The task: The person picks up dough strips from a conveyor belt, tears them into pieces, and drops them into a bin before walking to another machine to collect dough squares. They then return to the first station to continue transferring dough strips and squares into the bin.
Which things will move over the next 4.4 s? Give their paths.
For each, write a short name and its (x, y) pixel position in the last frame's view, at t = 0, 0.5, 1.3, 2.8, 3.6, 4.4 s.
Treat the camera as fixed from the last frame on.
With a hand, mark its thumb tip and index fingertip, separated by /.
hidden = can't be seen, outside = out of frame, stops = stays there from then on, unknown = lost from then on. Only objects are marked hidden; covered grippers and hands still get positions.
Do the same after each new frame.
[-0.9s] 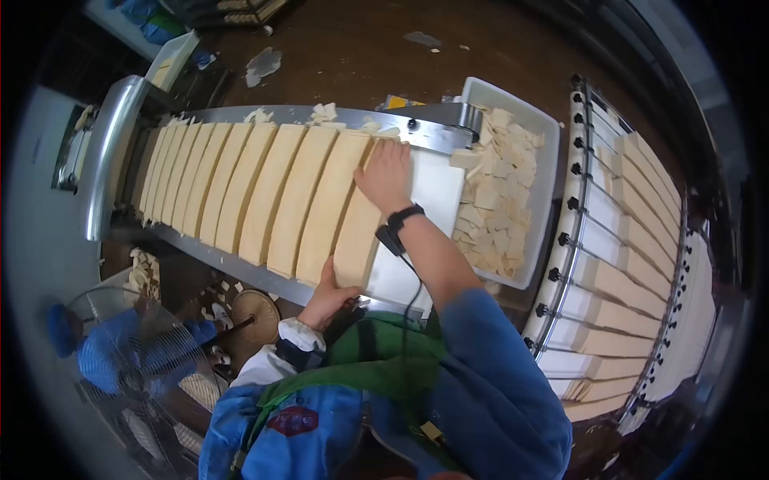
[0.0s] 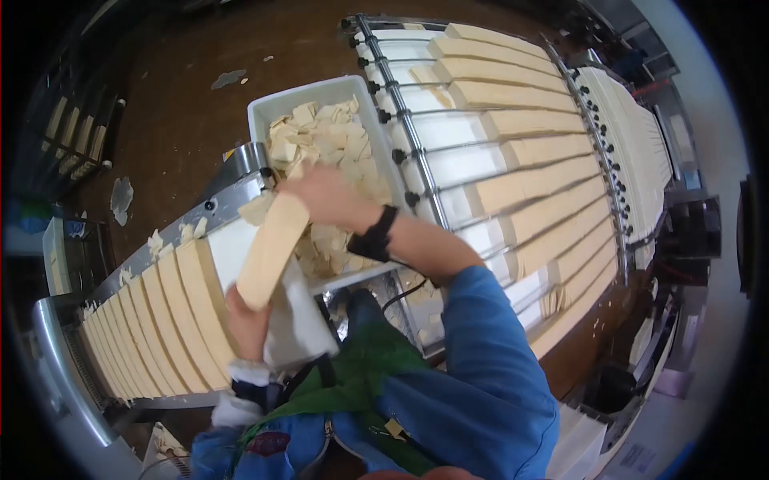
long pale dough strip stack: (273, 248) (398, 19) (373, 19) (369, 49) stops
long pale dough strip stack: (207, 307) hidden hidden (263, 300) (476, 158) (453, 181)
left hand: (269, 300)/(238, 281) (351, 24)/(343, 1) (343, 28)/(341, 24) (283, 350)/(248, 337) (447, 165)/(420, 138) (284, 356)/(258, 353)
right hand: (299, 203)/(284, 190) (414, 28)/(419, 10) (372, 26)/(368, 20) (279, 264)/(261, 237) (493, 149)/(502, 130) (310, 216)/(307, 190)

